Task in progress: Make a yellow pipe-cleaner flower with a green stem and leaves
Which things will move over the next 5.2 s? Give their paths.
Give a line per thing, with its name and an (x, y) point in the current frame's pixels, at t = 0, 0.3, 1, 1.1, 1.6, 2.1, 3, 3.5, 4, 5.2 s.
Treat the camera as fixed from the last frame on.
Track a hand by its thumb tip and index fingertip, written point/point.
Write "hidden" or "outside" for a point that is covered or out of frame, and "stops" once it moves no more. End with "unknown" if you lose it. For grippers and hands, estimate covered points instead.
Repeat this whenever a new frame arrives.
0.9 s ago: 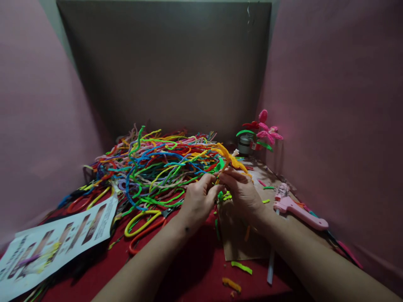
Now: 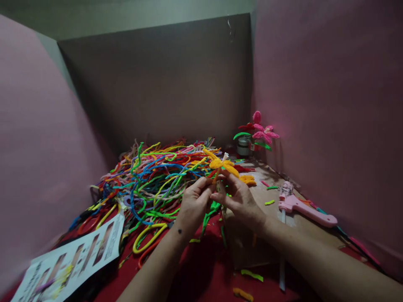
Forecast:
yellow pipe-cleaner flower: (220, 167) (220, 166) (224, 171) (224, 171) (222, 168) (222, 168) (225, 168) (225, 168) (227, 171) (229, 168)
right hand: (214, 197)/(216, 177) (216, 192)/(222, 174) (220, 187)/(216, 183) (221, 186)/(217, 184) (215, 187)/(211, 189) (219, 184)/(215, 186) (221, 184)/(217, 184) stops

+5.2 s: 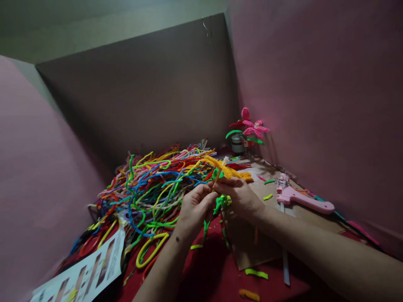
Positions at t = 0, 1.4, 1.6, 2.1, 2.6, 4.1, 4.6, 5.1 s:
left hand: (217, 192)/(217, 196) (213, 188)/(212, 193) (211, 189)/(214, 190) (210, 196)/(215, 192) (213, 191)/(213, 198) (214, 190)/(213, 199) (213, 191)/(214, 198) (209, 193)/(216, 199)
right hand: (214, 186)/(212, 186) (213, 189)/(205, 183) (213, 189)/(204, 184) (211, 187)/(206, 189) (212, 189)/(205, 187) (212, 191)/(207, 189) (213, 187)/(210, 190) (211, 191)/(204, 194)

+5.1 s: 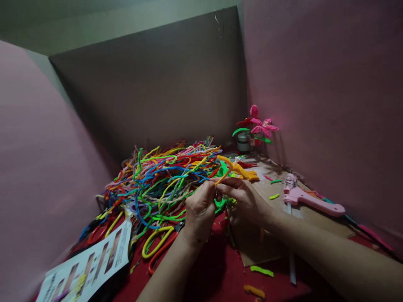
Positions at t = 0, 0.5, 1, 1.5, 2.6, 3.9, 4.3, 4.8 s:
right hand: (219, 187)/(212, 189) (219, 185)/(213, 181) (220, 184)/(217, 187) (220, 185)/(215, 188) (220, 187)/(215, 183) (220, 185)/(214, 184) (220, 186)/(216, 185) (221, 185)/(220, 183)

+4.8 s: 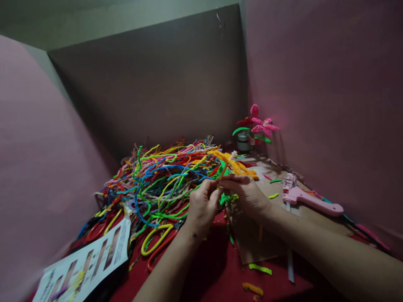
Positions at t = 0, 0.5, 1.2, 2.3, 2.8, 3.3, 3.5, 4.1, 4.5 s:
right hand: (220, 183)/(219, 181) (219, 184)/(215, 185) (220, 181)/(216, 180) (221, 182)/(222, 192) (221, 183)/(216, 183) (222, 182)/(220, 181) (223, 181)/(222, 181) (222, 182)/(219, 185) (223, 181)/(216, 179)

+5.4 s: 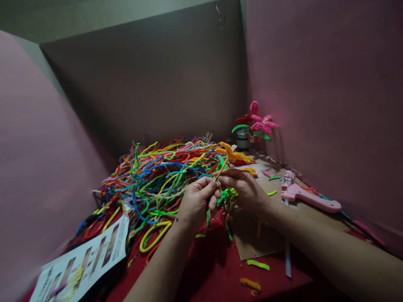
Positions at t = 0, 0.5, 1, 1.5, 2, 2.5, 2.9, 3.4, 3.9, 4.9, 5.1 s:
right hand: (220, 179)/(215, 179) (221, 179)/(218, 183) (222, 177)/(222, 186) (222, 178)/(220, 185) (221, 179)/(217, 176) (220, 181)/(215, 177) (222, 177)/(222, 182) (221, 177)/(225, 184) (219, 179)/(215, 181) (221, 178)/(218, 180) (220, 179)/(218, 180)

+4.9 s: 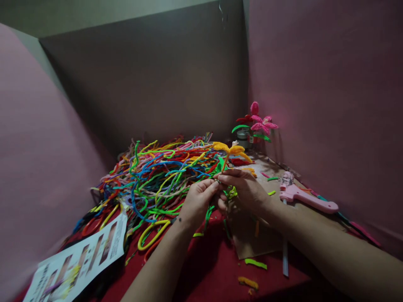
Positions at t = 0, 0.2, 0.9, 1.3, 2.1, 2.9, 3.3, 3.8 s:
yellow pipe-cleaner flower: (229, 154) (229, 155) (230, 155) (232, 153) (231, 158) (232, 158) (232, 163) (228, 165)
left hand: (223, 182)/(224, 191) (218, 180)/(214, 182) (242, 207)/(244, 216) (200, 212)/(187, 219) (217, 186)/(216, 193) (217, 189)/(223, 195) (224, 196)/(220, 194) (221, 196)/(223, 197)
right hand: (220, 177)/(218, 179) (220, 179)/(218, 179) (221, 178)/(224, 186) (222, 176)/(221, 184) (215, 182)/(213, 181) (216, 184)/(213, 193) (217, 185)/(215, 194) (214, 187)/(208, 188)

